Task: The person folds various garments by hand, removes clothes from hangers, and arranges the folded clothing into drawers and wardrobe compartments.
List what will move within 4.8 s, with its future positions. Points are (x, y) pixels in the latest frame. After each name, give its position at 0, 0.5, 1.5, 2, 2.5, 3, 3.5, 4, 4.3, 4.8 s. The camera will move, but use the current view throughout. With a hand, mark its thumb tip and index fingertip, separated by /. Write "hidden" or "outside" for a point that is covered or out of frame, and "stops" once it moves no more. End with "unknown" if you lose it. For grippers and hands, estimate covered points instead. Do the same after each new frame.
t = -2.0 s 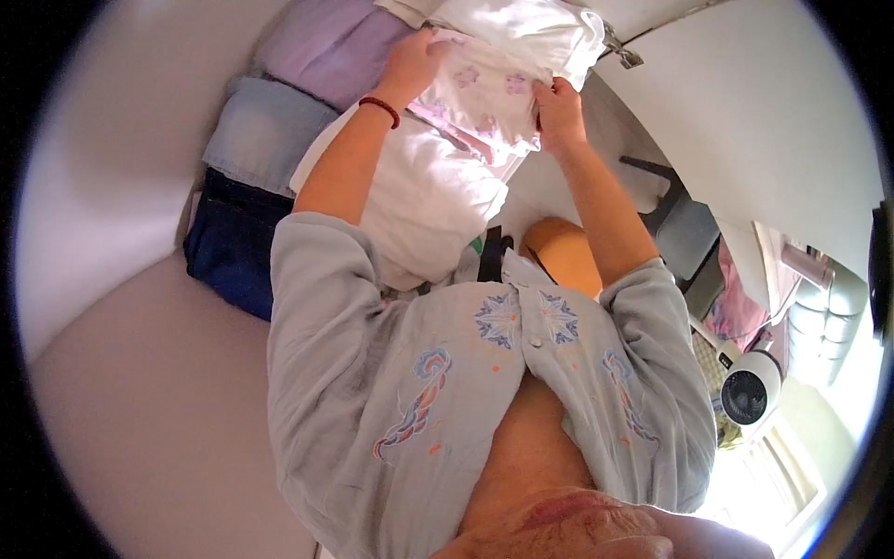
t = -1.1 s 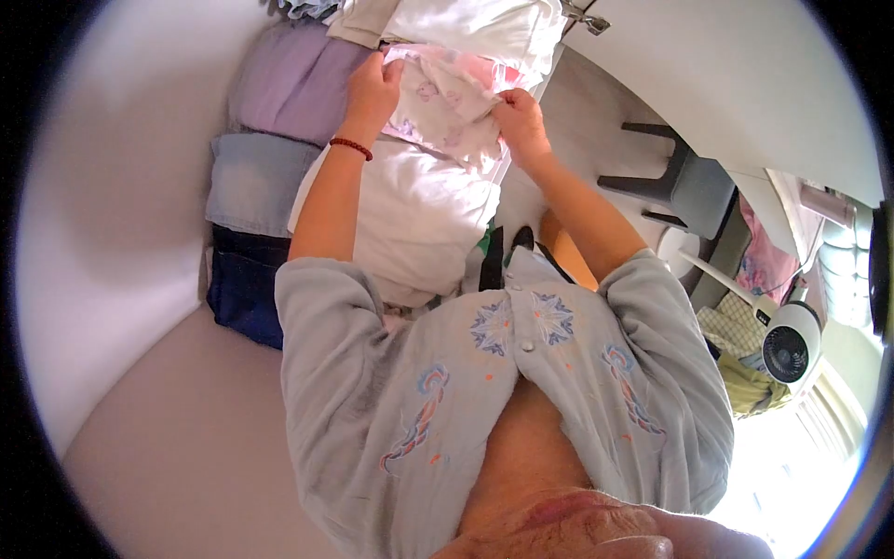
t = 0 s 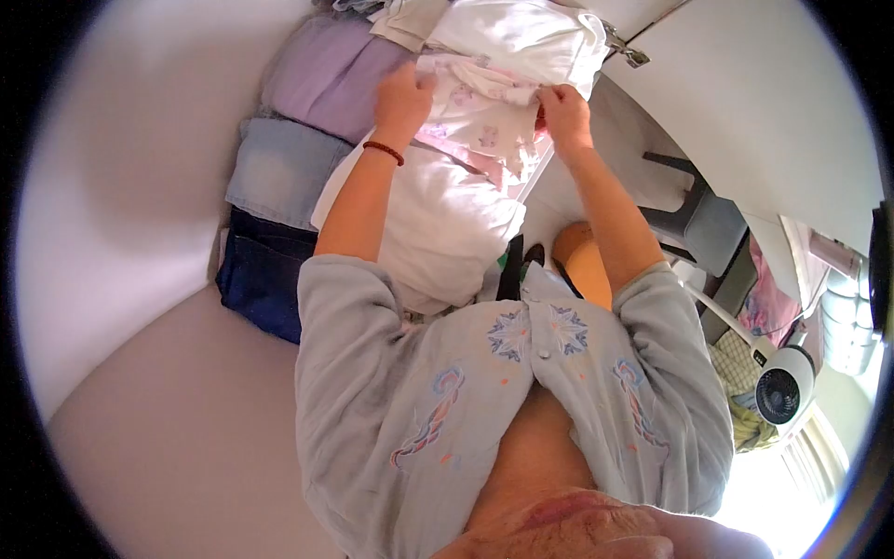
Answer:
left hand: (433, 71)/(416, 73) (438, 67)/(420, 57) (467, 92)/(453, 56) (460, 84)/(440, 57) (446, 148)/(418, 132) (338, 322)/(325, 312) (340, 327)/(324, 319) (538, 306)/(542, 298) (613, 291)/(617, 286) (675, 287)/(675, 288)
right hand: (551, 88)/(549, 90) (506, 146)/(501, 120) (485, 122)/(474, 81) (477, 146)/(481, 75) (488, 129)/(471, 77) (410, 256)/(393, 258) (421, 275)/(407, 278) (563, 272)/(555, 262) (636, 285)/(632, 276) (656, 316)/(654, 314)

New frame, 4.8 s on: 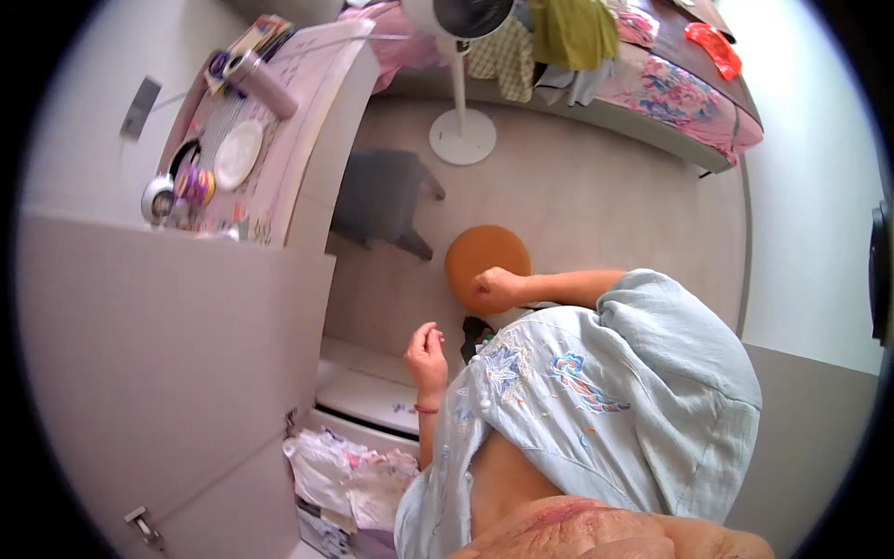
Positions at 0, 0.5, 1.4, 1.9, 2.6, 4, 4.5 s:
bundle of pink clothes: (636, 25) (636, 25) (636, 25) (636, 25) (680, 141) (696, 150) (699, 152)
left hand: (432, 328)/(434, 321) (460, 285)/(464, 280) (503, 271)/(506, 266) (598, 218)/(599, 216) (655, 200)/(654, 196) (662, 174)/(646, 174) (666, 167)/(636, 157)
right hand: (478, 294)/(477, 294) (519, 261)/(517, 256) (548, 262)/(543, 256) (663, 186)/(661, 179) (671, 146)/(670, 148) (669, 168)/(678, 171) (678, 181)/(676, 179)

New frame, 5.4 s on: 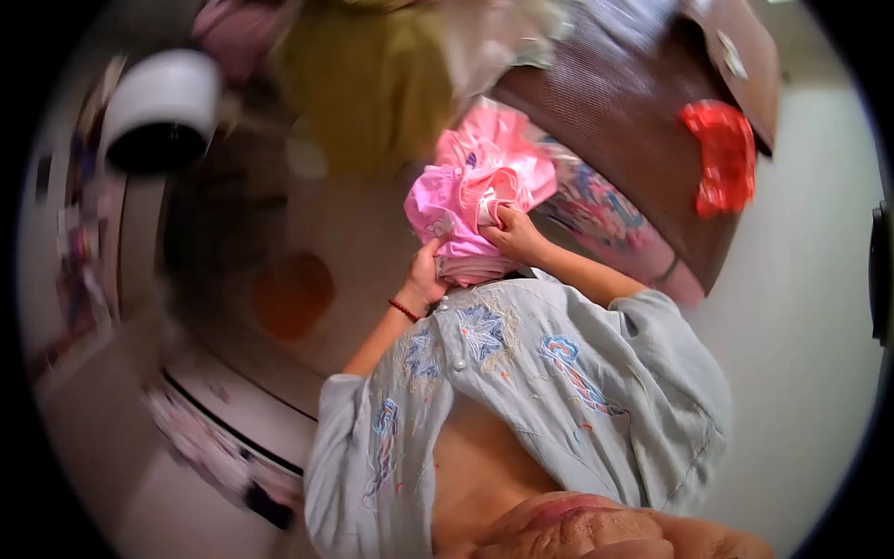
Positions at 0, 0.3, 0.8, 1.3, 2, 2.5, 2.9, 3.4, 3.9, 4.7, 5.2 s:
bundle of pink clothes: (475, 193) (325, 418) (288, 471) (269, 448) (282, 385) (282, 385) (282, 385) (282, 385) (282, 385) (282, 385) hidden
olive green garment on pink hanger: (366, 84) (366, 84) (366, 84) (366, 84) (366, 84) (366, 84) (366, 84) (411, 12) outside (452, 1) outside
left hand: (446, 230)/(465, 229) (333, 381)/(346, 374) (318, 468)/(318, 454) (324, 462)/(327, 456) (327, 278)/(331, 274) (402, 101)/(394, 86) (399, 16)/outside (410, 18)/outside outside (545, 48)/(548, 31) outside
right hand: (487, 226)/(490, 223) (345, 361)/(352, 358) (302, 459)/(302, 443) (305, 472)/(300, 462) (399, 238)/(395, 242) (496, 71)/(489, 76) (512, 34)/(495, 37) outside outside (551, 5)/outside (756, 56)/(743, 21)

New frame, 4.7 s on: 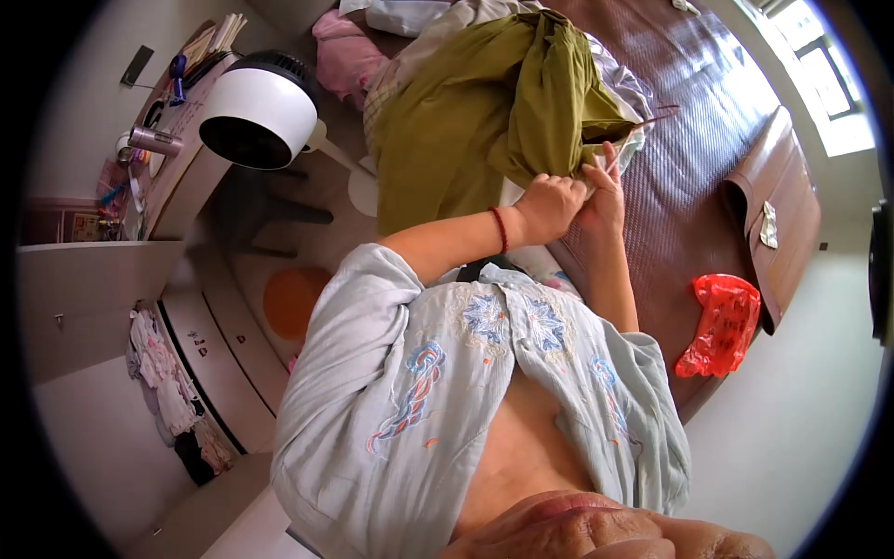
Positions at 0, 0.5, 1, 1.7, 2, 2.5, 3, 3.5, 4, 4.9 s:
olive green garment on pink hanger: (517, 119) (653, 157) (685, 227) (771, 306) (678, 263) (674, 280) stops
beige trousers on purple hanger: (447, 35) (447, 35) (447, 35) (447, 35) (447, 35) (447, 35) (461, 65) (446, 81) (388, 42) (386, 107)
left hand: (569, 201)/(580, 183) (551, 139)/(542, 73) (480, 125)/(486, 111) (691, 275)/(704, 240) (577, 199)/(589, 181) (463, 117)/(470, 108) (467, 131)/(482, 86) (444, 81)/(459, 65) (323, 21)/outside (119, 429)/(87, 413)
right hand: (590, 160)/(605, 138) (751, 269)/(767, 222) (804, 461)/(843, 433) (793, 413)/(818, 401) (634, 279)/(652, 256) (558, 243)/(560, 226) (503, 200)/(501, 190) (501, 168)/(498, 166) (495, 104)/(509, 82) (450, 109)/(449, 79)

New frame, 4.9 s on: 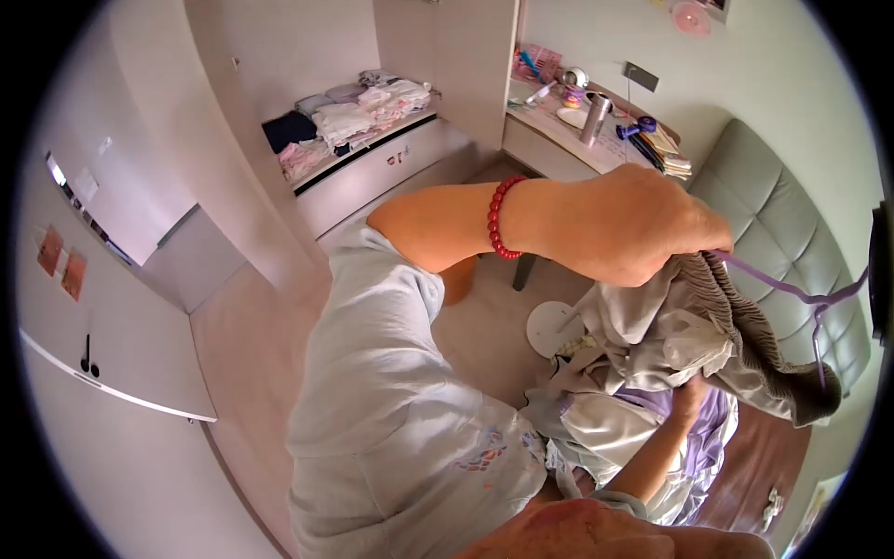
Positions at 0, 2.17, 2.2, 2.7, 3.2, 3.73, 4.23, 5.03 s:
beige trousers on purple hanger: (684, 328) (549, 335) (549, 336) (559, 313) (568, 293) (663, 393) (620, 520) outside
left hand: (662, 239)/(712, 250) outside outside unknown
right hand: (684, 365)/(697, 354) (612, 416)/(618, 406) (611, 416)/(616, 407) unknown

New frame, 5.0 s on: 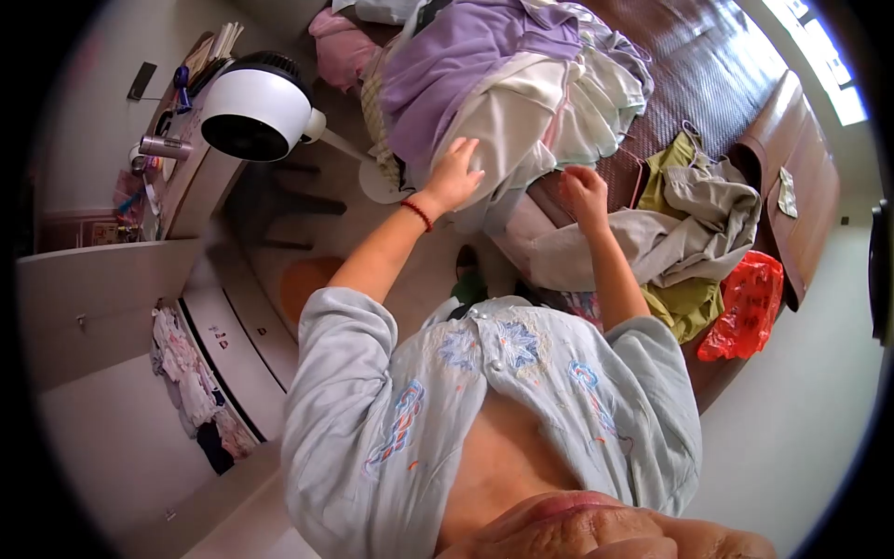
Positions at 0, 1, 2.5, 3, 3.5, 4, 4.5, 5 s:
purple and cream jacket on hanger: (475, 91) (475, 67) (249, 209) (217, 406) (216, 361) (190, 358) (159, 353) (142, 356)
left hand: (480, 170)/(474, 139) (463, 124)/(457, 92) (262, 183)/(178, 175) (185, 418)/(151, 422) (202, 377)/(197, 371) (173, 370)/(168, 368) (141, 374)/(137, 373) (134, 379)/(131, 379)
right hand: (570, 171)/(568, 165) (536, 69)/(538, 70) (502, 242)/(443, 211) (276, 341)/(241, 289) (246, 275)/(234, 273) (210, 316)/(216, 302) (163, 306)/(142, 294) (146, 300)/(139, 303)

